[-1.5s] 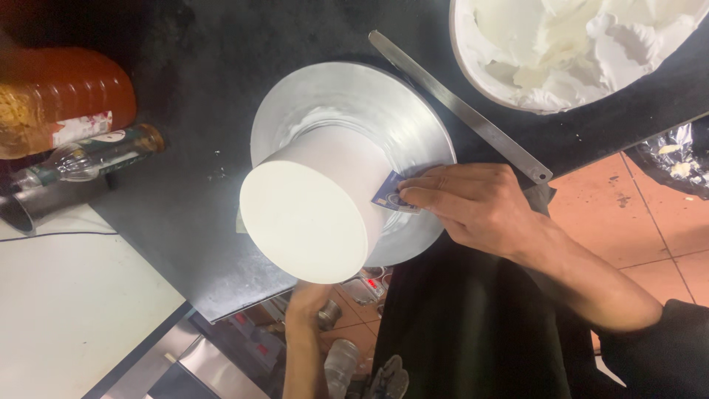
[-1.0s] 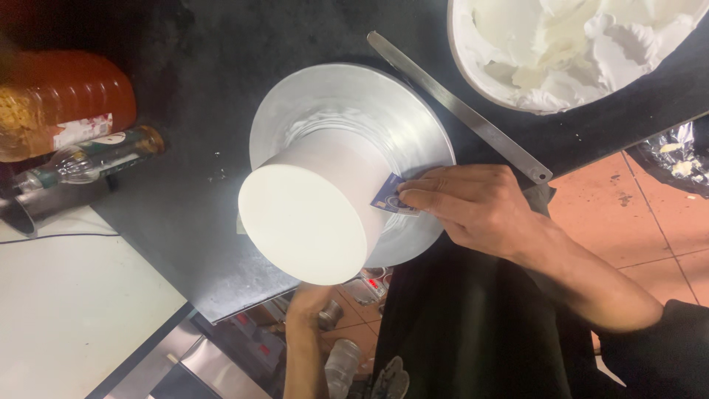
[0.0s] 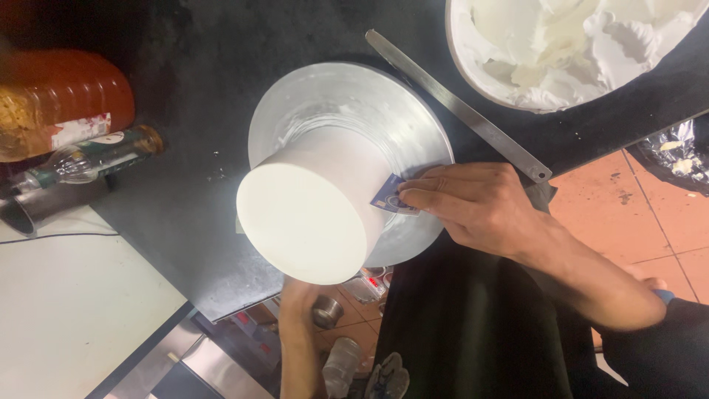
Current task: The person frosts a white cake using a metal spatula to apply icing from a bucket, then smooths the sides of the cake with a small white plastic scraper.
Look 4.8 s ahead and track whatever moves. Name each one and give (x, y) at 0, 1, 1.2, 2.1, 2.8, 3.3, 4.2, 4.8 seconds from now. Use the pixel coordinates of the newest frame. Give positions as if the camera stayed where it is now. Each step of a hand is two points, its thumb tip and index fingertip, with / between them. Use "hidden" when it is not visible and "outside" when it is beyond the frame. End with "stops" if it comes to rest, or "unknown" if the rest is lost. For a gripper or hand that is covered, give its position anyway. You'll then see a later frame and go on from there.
left hand: (317, 246)/(324, 237) (333, 253)/(333, 242) (331, 253)/(332, 244) (351, 267)/(345, 256) (346, 261)/(345, 248) (357, 265)/(355, 250) (330, 245)/(335, 239) (349, 264)/(347, 256)

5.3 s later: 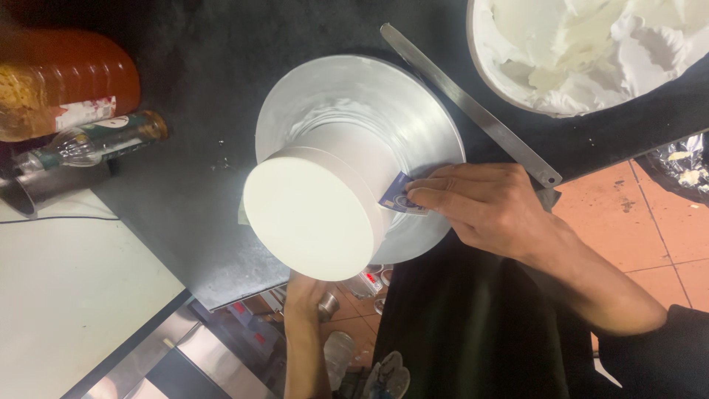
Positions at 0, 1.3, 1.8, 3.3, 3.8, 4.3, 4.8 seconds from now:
left hand: (339, 243)/(345, 239) (349, 254)/(349, 243) (345, 249)/(348, 240) (356, 260)/(351, 247) (345, 253)/(344, 242) (335, 248)/(337, 239) (350, 255)/(343, 241)

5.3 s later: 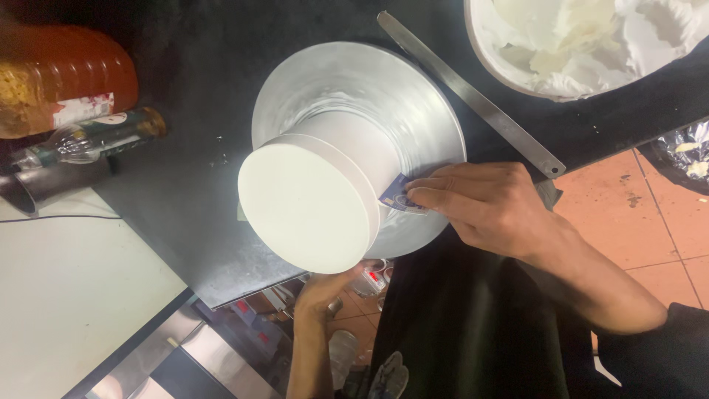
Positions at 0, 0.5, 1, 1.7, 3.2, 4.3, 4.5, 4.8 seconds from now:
small blue and white plastic scraper card: (401, 195) (405, 198) (477, 163) outside outside (269, 209) (282, 239) (296, 253)
round metal cake turntable: (359, 151) (360, 149) (347, 148) (317, 149) stops
white frosted cake: (316, 193) (319, 192) (310, 189) (278, 194) stops
left hand: (359, 265)/(356, 246) (347, 250)/(338, 238) (339, 237)/(337, 212) (461, 235)/(472, 203) (485, 257)/(494, 222) (323, 257)/(326, 249) (312, 250)/(317, 243) (228, 292)/(233, 259)
right hand: (435, 195)/(415, 192) (438, 197)/(419, 192) (489, 176)/(484, 153) outside unknown

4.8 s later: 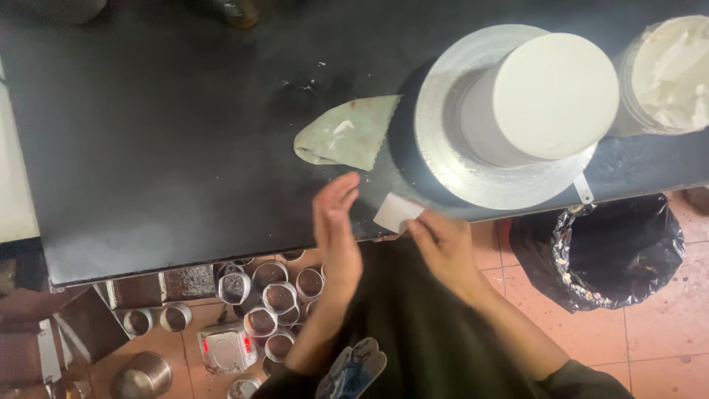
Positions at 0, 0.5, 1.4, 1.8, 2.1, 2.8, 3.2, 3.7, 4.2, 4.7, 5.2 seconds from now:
small blue and white plastic scraper card: (400, 214) (435, 277) (638, 149) (640, 153) (644, 148) (633, 145) (617, 142) (619, 146) stops
round metal cake turntable: (507, 117) (501, 123) (477, 147) (474, 148) (469, 149) (469, 150) (467, 153) stops
white frosted cake: (541, 100) (538, 108) (491, 139) (487, 141) (481, 143) (482, 143) (478, 147) stops
left hand: (333, 207)/(344, 181) (402, 187)/(419, 158) (439, 214)/(435, 201) (431, 209)/(425, 197) (433, 217)/(430, 209) (435, 222)/(435, 217) (426, 224)/(428, 219) (414, 220)/(413, 210) (418, 220)/(418, 215) (425, 237)/(427, 228) (415, 221)/(417, 219)
right hand: (412, 221)/(409, 221) (461, 286)/(445, 266) (644, 162)/(657, 151) (647, 164)/(662, 157) (639, 157)/(657, 143) (643, 163)/(667, 139) (621, 160)/(647, 139) (621, 159)/(642, 149) (619, 162)/(636, 154) stops

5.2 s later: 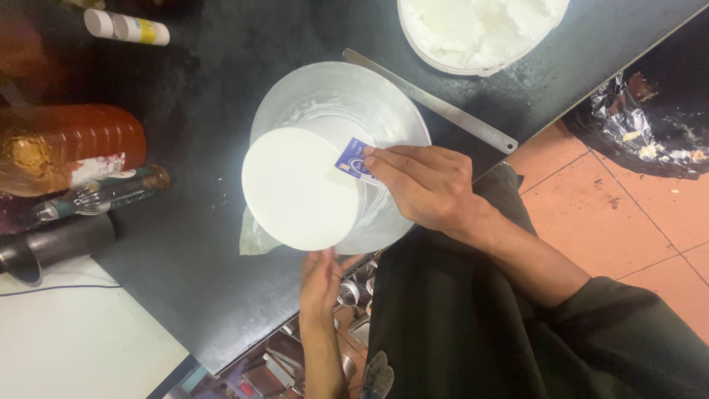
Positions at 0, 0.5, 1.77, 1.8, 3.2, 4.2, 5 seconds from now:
small blue and white plastic scraper card: (359, 161) (358, 162) (359, 167) (359, 168) (362, 168) (363, 172) (366, 176)
left hand: (336, 244)/(342, 236) (332, 245)/(336, 230) (345, 253)/(355, 242) (345, 252)/(357, 243) (339, 246)/(345, 234) (320, 243)/(325, 229) (318, 244)/(325, 230)
right hand: (380, 161)/(373, 159) (382, 163)/(373, 159) (382, 169)/(372, 163) (383, 169)/(373, 164) (386, 170)/(374, 165) (389, 176)/(375, 170) (392, 179)/(378, 175)

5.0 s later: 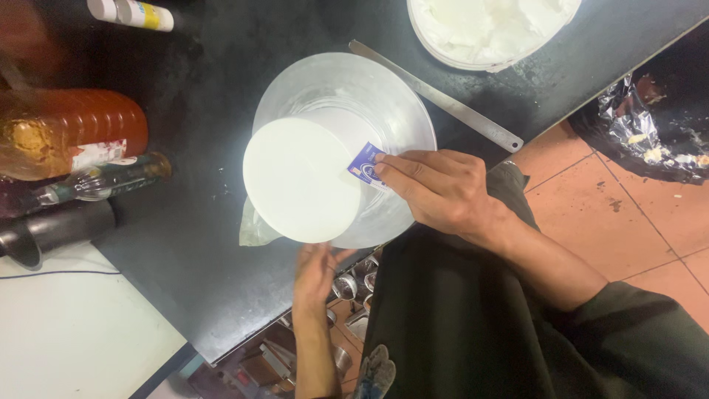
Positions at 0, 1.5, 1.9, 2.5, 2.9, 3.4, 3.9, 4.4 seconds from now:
small blue and white plastic scraper card: (370, 166) (491, 109) (482, 125) (309, 272) (278, 238) stops
round metal cake turntable: (345, 151) (340, 147) (332, 141) (308, 116) stops
white frosted cake: (312, 175) (307, 170) (307, 153) (286, 114) stops
long metal icing spatula: (438, 98) (438, 98) (438, 98) (438, 98) (438, 98) (440, 70) (387, 8) (143, 220)
pale green wiping cloth: (255, 226) (255, 226) (255, 226) (255, 226) (255, 226) (207, 208) (195, 221) (179, 273)
left hand: (317, 237)/(325, 223) (327, 231)/(335, 217) (328, 227)/(336, 218) (278, 251)/(286, 239) (277, 255)/(284, 245) (256, 202)/(235, 192) (212, 220)/(199, 213) (206, 273)/(199, 263)
right hand: (396, 170)/(382, 165) (505, 120)/(503, 112) (491, 138)/(516, 92) (324, 278)/(310, 280) (346, 238)/(327, 233) (425, 98)/(431, 79) (443, 99)/(437, 77) (255, 298)/(258, 288)

